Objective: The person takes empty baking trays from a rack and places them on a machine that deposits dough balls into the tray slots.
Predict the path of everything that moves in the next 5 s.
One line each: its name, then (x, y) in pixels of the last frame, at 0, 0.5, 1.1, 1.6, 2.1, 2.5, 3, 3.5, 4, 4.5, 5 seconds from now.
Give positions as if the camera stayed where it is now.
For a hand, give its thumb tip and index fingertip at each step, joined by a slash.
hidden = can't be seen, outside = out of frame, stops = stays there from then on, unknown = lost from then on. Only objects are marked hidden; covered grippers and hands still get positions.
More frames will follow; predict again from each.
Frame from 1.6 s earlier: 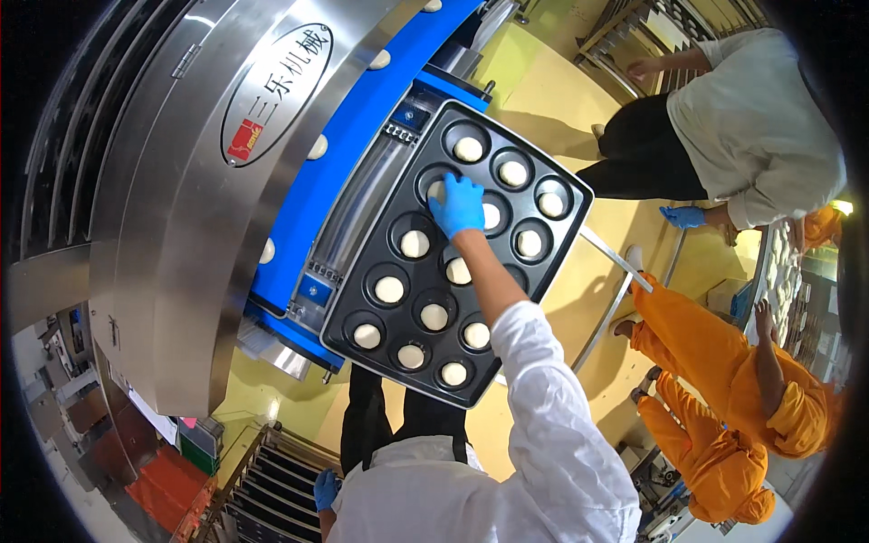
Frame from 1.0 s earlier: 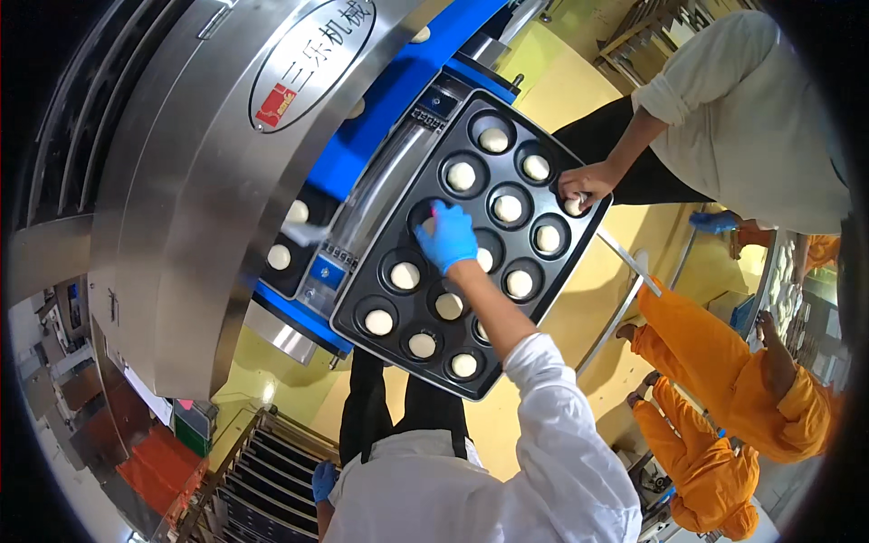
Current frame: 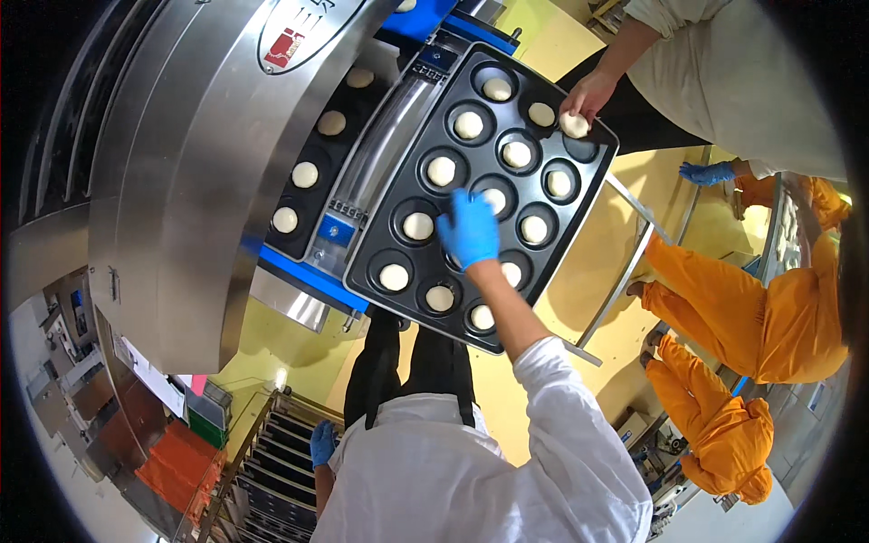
black baking tray with round molds: hidden hidden hidden hidden (292, 482) (292, 482) (292, 476) (303, 469) (273, 474) (271, 463) (282, 458)
left hand: (328, 425)/(329, 420) (320, 427)/(320, 422) (294, 411)/(295, 406) (318, 421)/(318, 418) (330, 422)/(330, 416) (364, 489)/(362, 482) (365, 496)/(363, 495) (378, 506)/(377, 502) (358, 499)/(363, 491) (356, 473)/(357, 472) (370, 472)/(373, 471)
right hand: (444, 221)/(455, 198) (400, 284)/(409, 263) (497, 264)/(518, 258) (469, 322)/(479, 303) (398, 395)/(404, 386) (325, 441)/(322, 431) (280, 471)/(280, 470) (302, 447)/(301, 448) (243, 492)/(244, 487) (247, 489)/(242, 479) (254, 481)/(250, 474)

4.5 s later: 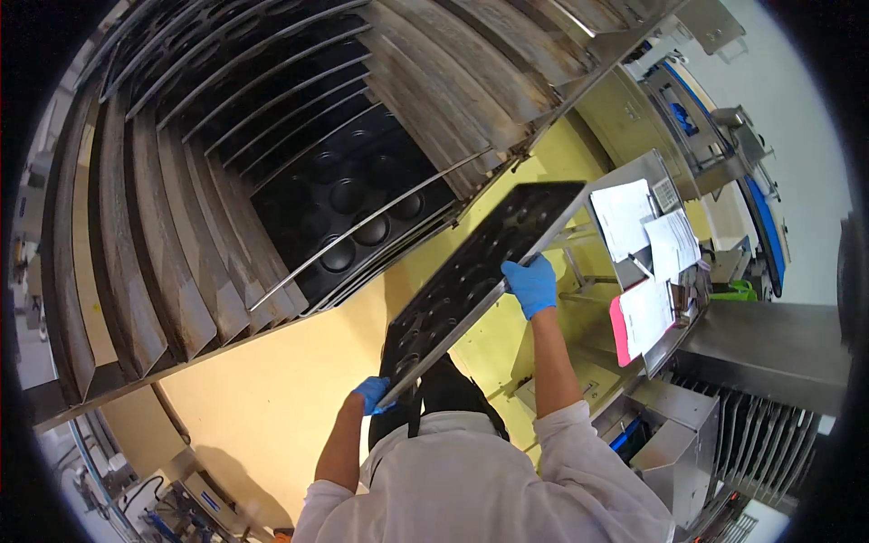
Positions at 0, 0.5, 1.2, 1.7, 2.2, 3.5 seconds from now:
black baking tray with round molds: (468, 285) (452, 287) (571, 348) (712, 503) (771, 498) hidden
left hand: (391, 384)/(396, 390) (373, 388)/(376, 396) (418, 369)/(414, 363) (691, 463)/(706, 455) (791, 453)/(788, 449) unknown
right hand: (501, 261)/(515, 266) (478, 253)/(490, 255) (578, 455)/(595, 447) outside (733, 539)/(732, 538) unknown

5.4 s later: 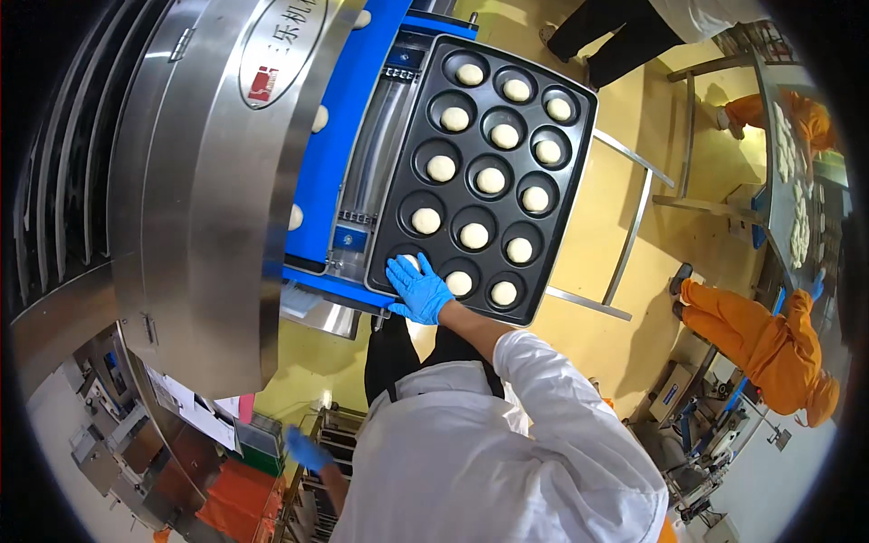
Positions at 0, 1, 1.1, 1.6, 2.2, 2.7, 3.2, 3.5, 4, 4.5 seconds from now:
left hand: (293, 433)/(289, 426) (365, 406)/(366, 403) (366, 405)/(368, 403) (369, 400)/(368, 398) (364, 393)/(363, 388) (368, 382)/(368, 377) (372, 384)/(372, 380) (373, 409)/(373, 405) (381, 422)/(383, 421) (469, 342)/(460, 333)
right hand: (394, 304)/(393, 265) (439, 137)/(457, 107) (434, 138)/(441, 106) (446, 82)/(451, 57) (526, 110)/(548, 92) (532, 188)/(559, 163) (494, 259)/(517, 229) (539, 257)/(567, 238) (488, 315)/(508, 282) (546, 213)/(570, 190)

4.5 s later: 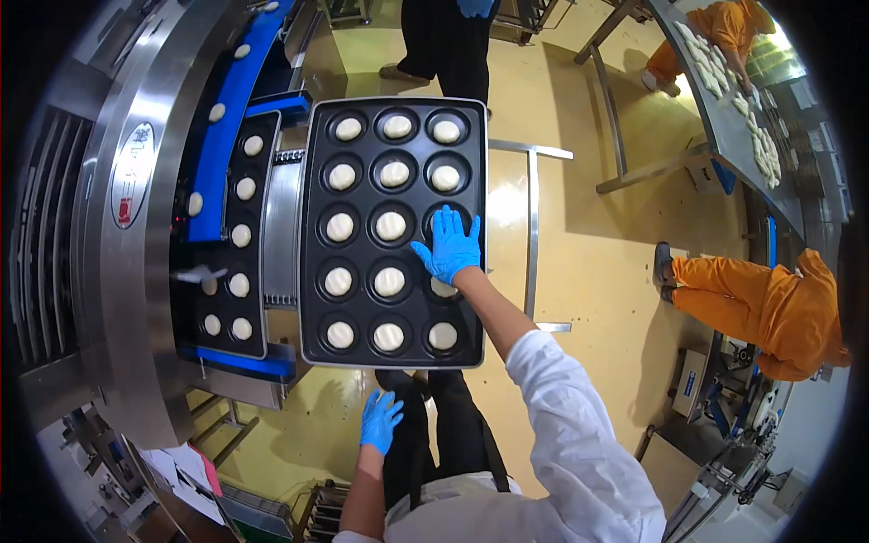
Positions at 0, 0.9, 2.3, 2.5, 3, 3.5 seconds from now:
black baking tray with dough balls: (391, 228) (394, 226) (434, 234) (441, 230) (465, 219) (469, 150)
left hand: (385, 399)/(381, 390) (381, 373)/(384, 366) (419, 375)/(421, 368) (409, 366)/(410, 355) (466, 399)/(464, 395) (490, 337)/(492, 329)
right hand: (419, 245)/(442, 211) (390, 167)/(399, 133) (467, 264)/(484, 242) (524, 252)/(529, 251) (569, 221)/(564, 218) (606, 162)/(592, 162)

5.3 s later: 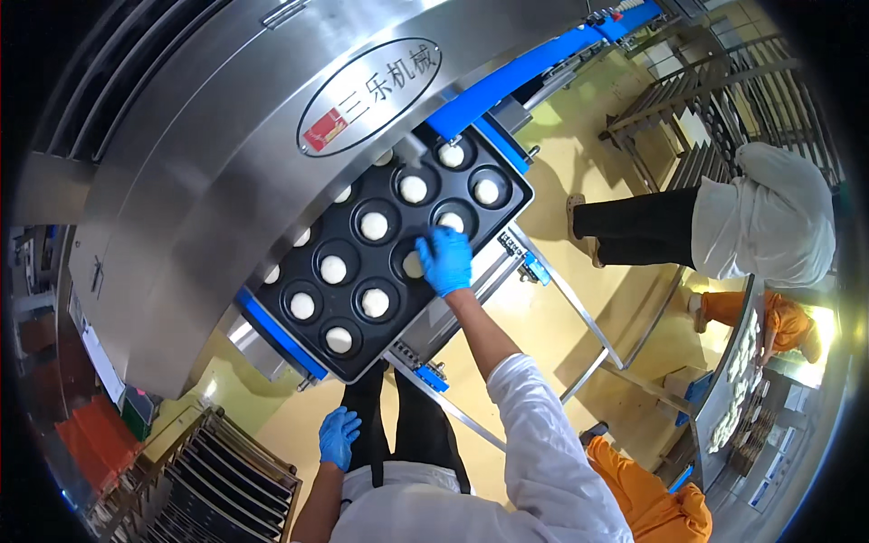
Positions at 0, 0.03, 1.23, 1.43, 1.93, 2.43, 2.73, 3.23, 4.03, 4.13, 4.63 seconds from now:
left hand: (339, 412)/(345, 407) (339, 412)/(344, 407) (343, 423)/(346, 420) (343, 426)/(346, 422) (343, 428)/(346, 424) (347, 423)/(349, 420) (345, 424)/(348, 420) (352, 429)/(356, 424) (351, 446)/(354, 439) (349, 447)/(353, 441) (327, 457)/(330, 452)
right hand: (426, 249)/(430, 232) (434, 239)/(441, 220) (516, 223)/(525, 217) (517, 220)/(530, 210) (516, 212)/(524, 211) (483, 274)/(493, 260) (475, 287)/(485, 264) (438, 335)/(435, 318) (401, 394)/(391, 387) (396, 391)/(389, 383) (376, 359)/(375, 342)

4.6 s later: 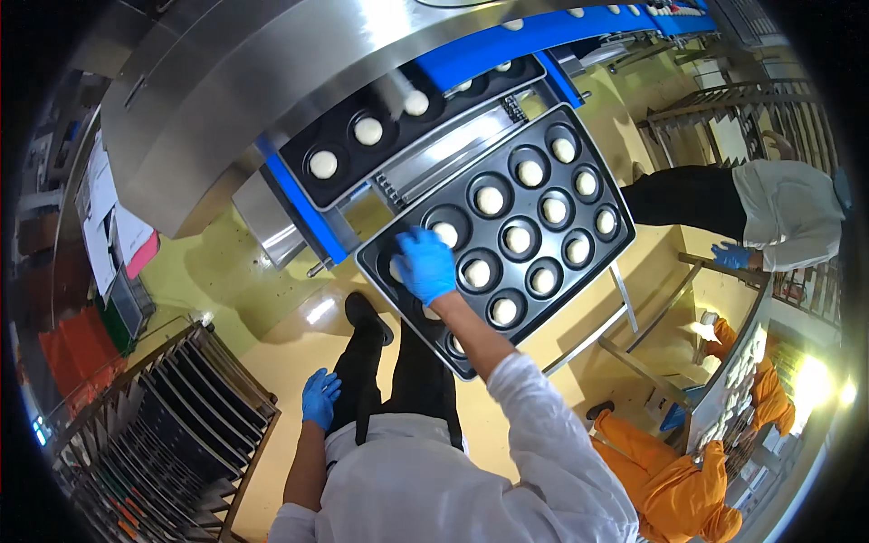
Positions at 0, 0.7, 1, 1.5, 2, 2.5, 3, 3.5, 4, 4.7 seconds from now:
black baking tray with round molds: hidden hidden hidden hidden hidden hidden hidden (159, 451) (176, 440) (172, 440)
left hand: (322, 374)/(325, 369) (322, 359)/(325, 356) (327, 351)/(328, 350) (330, 351)/(329, 349) (323, 357)/(323, 355) (323, 359)/(324, 356) (336, 354)/(337, 352) (240, 411)/(240, 401) (298, 501)/(300, 495) (262, 464)/(271, 459)
right hand: (406, 259)/(410, 240) (462, 233)/(469, 220) (477, 211)/(484, 197) (516, 183)/(526, 171) (556, 154)/(563, 155) (549, 155)/(572, 142) (465, 222)/(499, 198) (277, 375)/(272, 353) (189, 408)/(193, 402) (208, 399)/(204, 389)

